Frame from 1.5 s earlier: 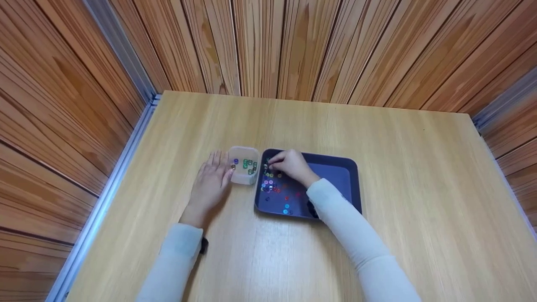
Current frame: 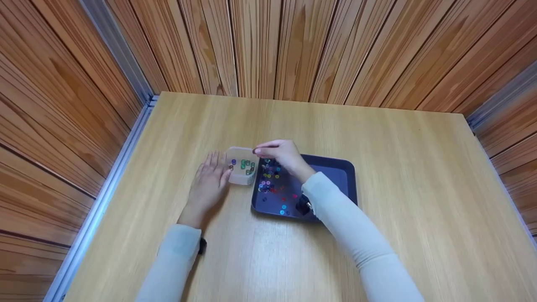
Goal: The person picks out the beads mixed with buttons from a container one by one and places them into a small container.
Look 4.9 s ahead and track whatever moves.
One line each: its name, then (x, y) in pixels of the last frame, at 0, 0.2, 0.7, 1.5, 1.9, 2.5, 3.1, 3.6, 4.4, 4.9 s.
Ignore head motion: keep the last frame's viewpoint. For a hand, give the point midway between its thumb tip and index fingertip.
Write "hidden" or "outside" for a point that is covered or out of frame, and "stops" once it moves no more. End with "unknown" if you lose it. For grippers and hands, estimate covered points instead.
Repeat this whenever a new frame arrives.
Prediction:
dark amber glass bead: (253, 152) (249, 154) (245, 159) hidden hidden hidden hidden hidden hidden hidden
green glass bead: hidden hidden hidden hidden hidden hidden hidden hidden (262, 163) (252, 157)
right hand: (260, 149) (254, 153) (249, 160) (261, 154) (269, 159) (271, 166) (269, 171) (267, 171) (266, 162) (259, 156)

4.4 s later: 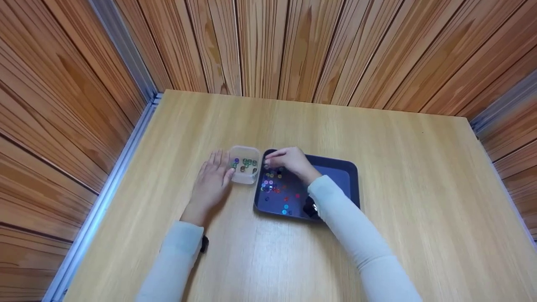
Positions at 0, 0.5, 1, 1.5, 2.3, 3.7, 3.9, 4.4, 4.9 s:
green glass bead: (265, 163) (256, 156) (250, 155) (249, 160) hidden hidden hidden hidden hidden
right hand: (269, 161) (263, 155) (256, 155) (253, 160) (259, 154) (286, 159) stops

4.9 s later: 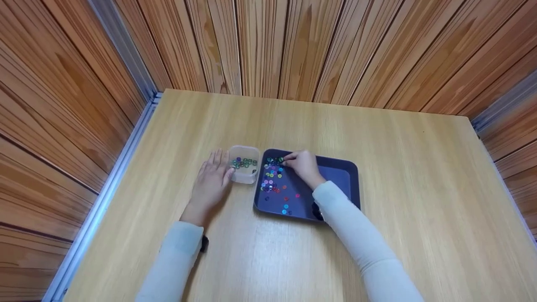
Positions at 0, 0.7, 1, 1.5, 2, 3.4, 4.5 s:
dark blue glass bead: hidden (270, 151) (259, 151) (250, 159) (250, 162) (249, 171) (249, 171)
right hand: (287, 162) (276, 151) (265, 150) (254, 160) (253, 161) (283, 158) (280, 163)

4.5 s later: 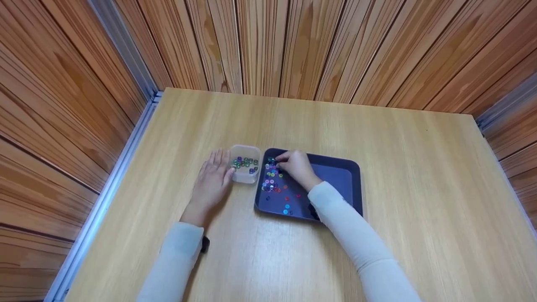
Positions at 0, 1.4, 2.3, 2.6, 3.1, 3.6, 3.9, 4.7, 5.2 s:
dark blue glass bead: hidden (261, 150) (252, 162) hidden hidden hidden hidden hidden hidden
right hand: (281, 163) (268, 150) (255, 161) (266, 152) (290, 142) (291, 147) (288, 152) (285, 159) (283, 161)

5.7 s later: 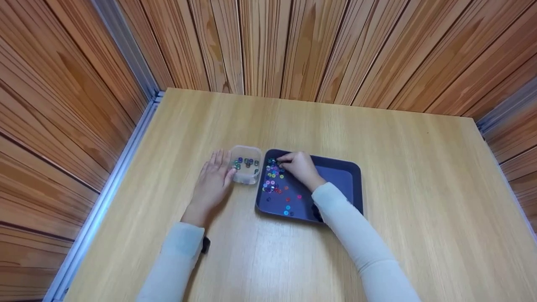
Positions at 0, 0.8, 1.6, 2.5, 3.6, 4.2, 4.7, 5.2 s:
pale green glass bead: hidden (279, 156) (268, 151) (250, 161) hidden hidden hidden hidden
right hand: (283, 164) (285, 154) (271, 150) (255, 161) (281, 153) (281, 159) (279, 162) (276, 164)

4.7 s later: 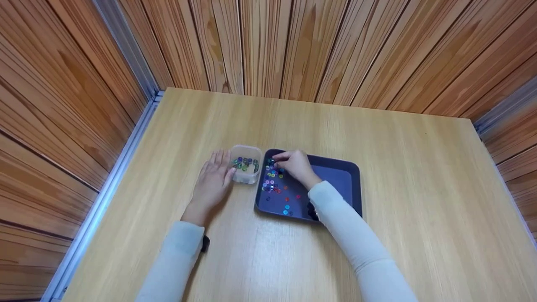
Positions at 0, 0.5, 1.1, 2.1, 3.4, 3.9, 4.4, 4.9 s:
blue glass bead: hidden hidden (272, 160) (251, 156) hidden hidden hidden hidden
right hand: (278, 162) (276, 163) (275, 159) (256, 156) (269, 154) (276, 159) (276, 164) (273, 167)

